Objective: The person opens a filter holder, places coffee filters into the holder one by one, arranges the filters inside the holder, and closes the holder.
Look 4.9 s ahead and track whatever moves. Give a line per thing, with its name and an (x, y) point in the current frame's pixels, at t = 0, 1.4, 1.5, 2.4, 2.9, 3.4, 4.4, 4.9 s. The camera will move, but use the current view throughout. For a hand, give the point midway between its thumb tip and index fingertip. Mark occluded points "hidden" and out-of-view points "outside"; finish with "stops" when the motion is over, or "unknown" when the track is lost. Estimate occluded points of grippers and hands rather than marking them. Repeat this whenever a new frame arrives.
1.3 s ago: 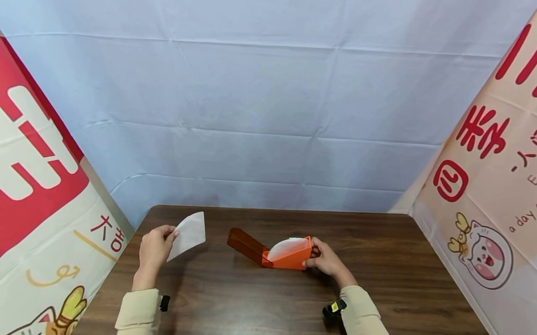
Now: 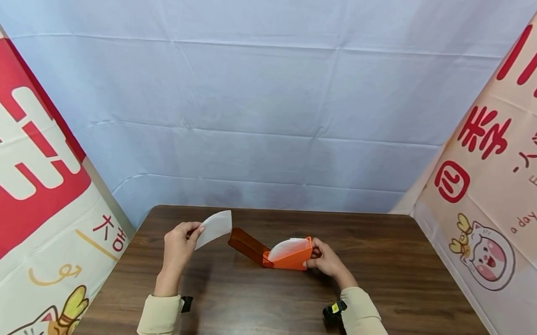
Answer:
white paper coffee filter: (215, 226) (230, 217) (230, 217) (251, 220) (262, 222) (271, 228) (282, 235) (284, 238)
left hand: (209, 227) (222, 218) (222, 218) (243, 219) (254, 221) (264, 225) (275, 232) (278, 235)

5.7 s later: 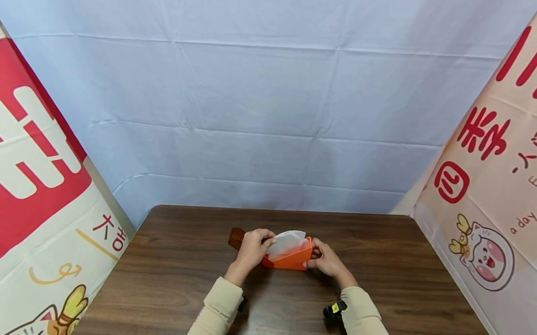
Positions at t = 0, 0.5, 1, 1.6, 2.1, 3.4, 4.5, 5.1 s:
left hand: (283, 239) (285, 242) (287, 245) (287, 248) (287, 248) (267, 237) (249, 237) (251, 244)

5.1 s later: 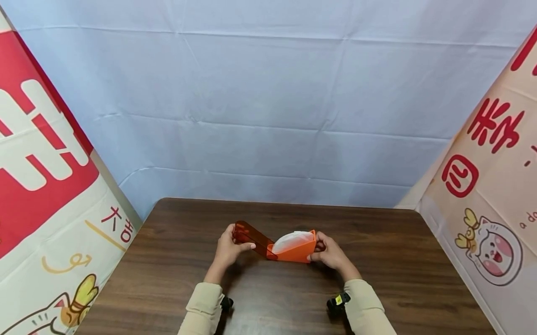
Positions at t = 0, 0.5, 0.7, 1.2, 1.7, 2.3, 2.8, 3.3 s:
left hand: (256, 237) (260, 236) (264, 235) (272, 235) (279, 237) (290, 239) (295, 240) (299, 241)

